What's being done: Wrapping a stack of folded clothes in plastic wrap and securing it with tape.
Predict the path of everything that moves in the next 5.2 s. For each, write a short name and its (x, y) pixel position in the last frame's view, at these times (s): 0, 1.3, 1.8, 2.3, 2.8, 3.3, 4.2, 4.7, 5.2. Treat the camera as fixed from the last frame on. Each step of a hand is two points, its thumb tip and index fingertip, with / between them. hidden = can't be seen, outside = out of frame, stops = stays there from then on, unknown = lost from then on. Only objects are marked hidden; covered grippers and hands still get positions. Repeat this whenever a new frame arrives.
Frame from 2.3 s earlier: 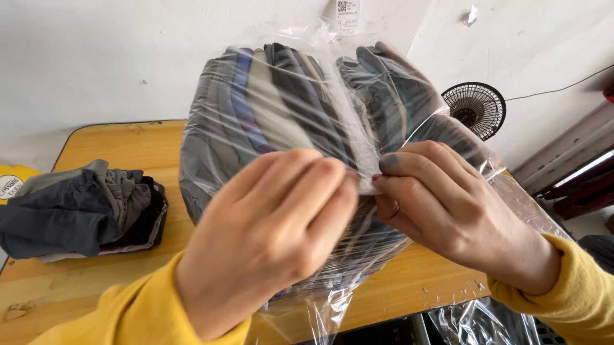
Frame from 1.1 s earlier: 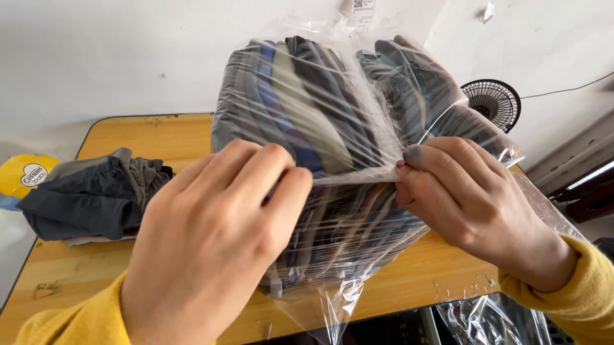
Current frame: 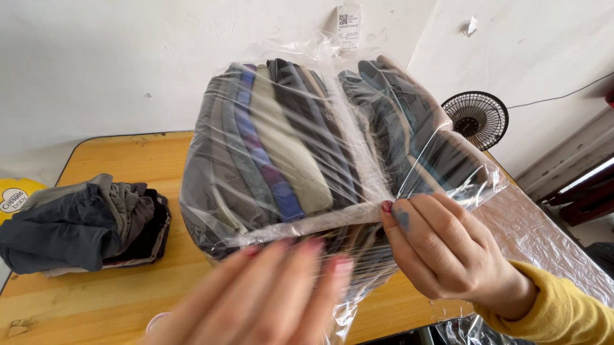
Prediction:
stack of folded clothes in clear plastic: (326, 177) (313, 175) (316, 177) (316, 180) (312, 187) (310, 184) (308, 177) (317, 175) (319, 185)
left hand: (318, 293)/(334, 255) (390, 253)/(389, 188) (374, 229)/(378, 183) (365, 235)/(378, 186) (365, 223)/(363, 193) (368, 195)/(363, 212) (372, 197)/(366, 209) (374, 201)/(373, 206) (363, 205)/(372, 185)
right hand: (392, 217)/(387, 207) (495, 199)/(490, 193) (365, 299)/(404, 194) (398, 212)/(401, 179) (389, 222)/(390, 184) (395, 213)/(404, 194) (441, 221)/(450, 197) (504, 182)/(505, 179) (394, 205)/(397, 181)

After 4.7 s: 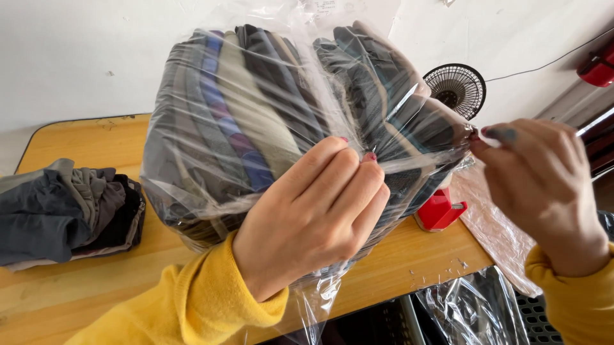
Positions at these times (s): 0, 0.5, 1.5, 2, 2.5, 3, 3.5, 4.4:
stack of folded clothes in clear plastic: (296, 149) (296, 156) (298, 162) (303, 161) (304, 160) (299, 160) (298, 158) (283, 151)
left hand: (355, 171)/(353, 176) (342, 175)/(351, 152) (270, 196)/(282, 177) (279, 180)/(271, 207) (203, 204)/(215, 210) (165, 256)/(195, 218) (384, 224)/(353, 163) (348, 217)/(350, 167)
right hand: (485, 150)/(486, 147) (375, 176)/(378, 149) (350, 186)/(351, 158) (348, 184)/(357, 160) (358, 175)/(361, 165) (367, 184)/(359, 175) (382, 192)/(372, 171) (454, 165)/(472, 169)

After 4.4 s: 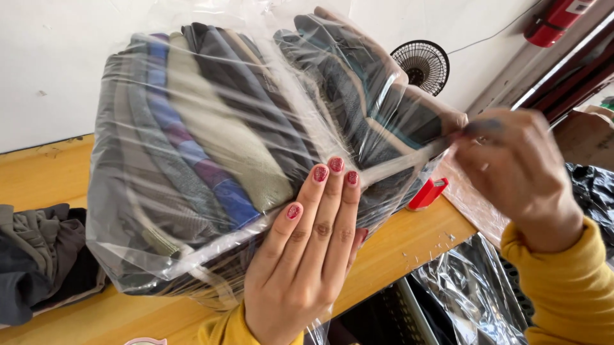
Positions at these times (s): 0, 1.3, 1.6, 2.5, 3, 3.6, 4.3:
stack of folded clothes in clear plastic: (264, 163) (242, 160) (245, 163) (264, 172) (267, 173) (277, 189) (267, 178)
short strip of clear tape: hidden hidden (426, 181) (396, 172) (393, 179) hidden hidden
left hand: (356, 227)/(347, 170) (348, 223)/(336, 171) (346, 225)/(336, 168) (335, 229)/(333, 207) (344, 226)/(343, 208) (438, 208)/(356, 154) (401, 225)/(441, 232)
right hand: (447, 143)/(467, 145) (439, 190)/(429, 191) (428, 194)/(422, 196) (374, 206)/(447, 135) (364, 224)/(436, 139) (418, 197)/(439, 180) (447, 210)/(439, 214)

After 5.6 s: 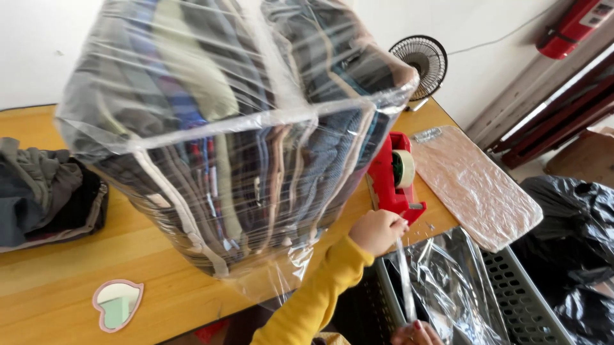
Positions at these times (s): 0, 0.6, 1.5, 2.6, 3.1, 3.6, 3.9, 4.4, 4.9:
stack of folded clothes in clear plastic: (240, 120) (240, 120) (240, 120) (255, 116) (244, 111) (248, 101) (232, 85) (243, 100) (243, 100)
red tape dispenser: (395, 180) (395, 180) (395, 180) (395, 180) (395, 180) (395, 180) (395, 180) (395, 180) (396, 165)
long strip of clear tape: (406, 280) (383, 190) (307, 132) (286, 118) (257, 98) (278, 108) (279, 107) (279, 107) hidden
left hand: (404, 221)/(405, 229) (222, 200)/(203, 125) (238, 188)/(189, 115) (207, 134)/(203, 88) (111, 159)/outside (32, 177)/outside (40, 157)/(81, 118) (236, 278)/(236, 275) (412, 214)/(385, 182)
right hand: (425, 321)/(411, 317) (485, 167)/(506, 143) (404, 106)/(420, 88) (296, 169)/(315, 92) (237, 205)/(252, 123) (182, 231)/(191, 135) (145, 298)/(112, 215) (426, 192)/(440, 185) (421, 193)/(422, 196)

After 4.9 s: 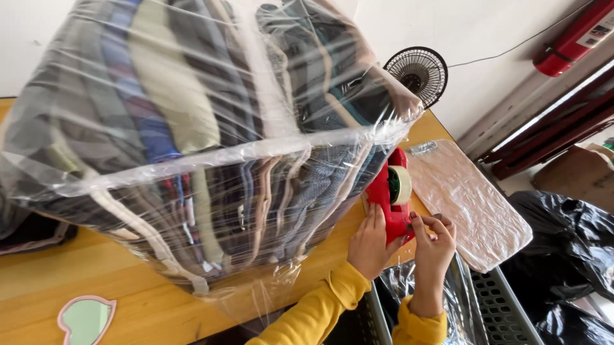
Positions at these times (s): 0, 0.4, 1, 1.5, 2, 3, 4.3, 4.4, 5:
stack of folded clothes in clear plastic: (216, 139) (216, 139) (216, 139) (216, 139) (216, 139) (298, 140) (286, 164) (275, 159) (240, 161)
red tape dispenser: (391, 196) (389, 196) (378, 227) stops
short strip of clear tape: hidden (409, 252) (386, 265) (313, 289) (159, 199) hidden hidden hidden hidden
left hand: (403, 240)/(377, 204) (408, 233)/(376, 202) (382, 260)/(377, 252) (277, 306)/(262, 305) (132, 209)/(69, 193) (224, 196)/(120, 113) (207, 311)/(129, 256) (205, 304)/(124, 245) (276, 233)/(247, 84)
right hand: (414, 219)/(414, 221) (422, 269)/(419, 268) (405, 277)/(396, 272) (347, 266)/(349, 253) (217, 185)/(250, 181) (420, 30)/(394, 22) (420, 203)/(405, 194) (424, 206)/(409, 195) (489, 97)/(534, 43)

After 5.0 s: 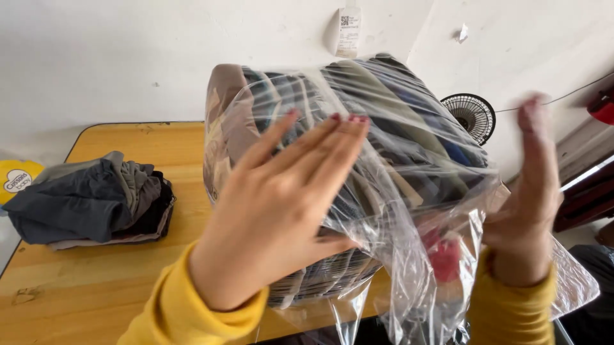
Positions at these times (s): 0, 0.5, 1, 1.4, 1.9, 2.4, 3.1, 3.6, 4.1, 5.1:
stack of folded clothes in clear plastic: (345, 177) (344, 169) (337, 181) (337, 194) (318, 203) (320, 204) (310, 207) (312, 205) stops
left hand: (360, 234)/(360, 126) (364, 248)/(369, 241) (351, 231)/(376, 222) (352, 273)/(372, 252) (341, 333)/(347, 310) (339, 327)/(347, 307) (336, 314)/(338, 307) stops
right hand: (538, 141)/(575, 104) (390, 259)/(377, 252) (382, 263)/(366, 263) (369, 295)/(361, 287) (338, 344)/(352, 316) (346, 334)/(358, 317) (346, 321)/(350, 315) (349, 315)/(354, 313) (347, 315)/(351, 311) (345, 323)/(351, 314)

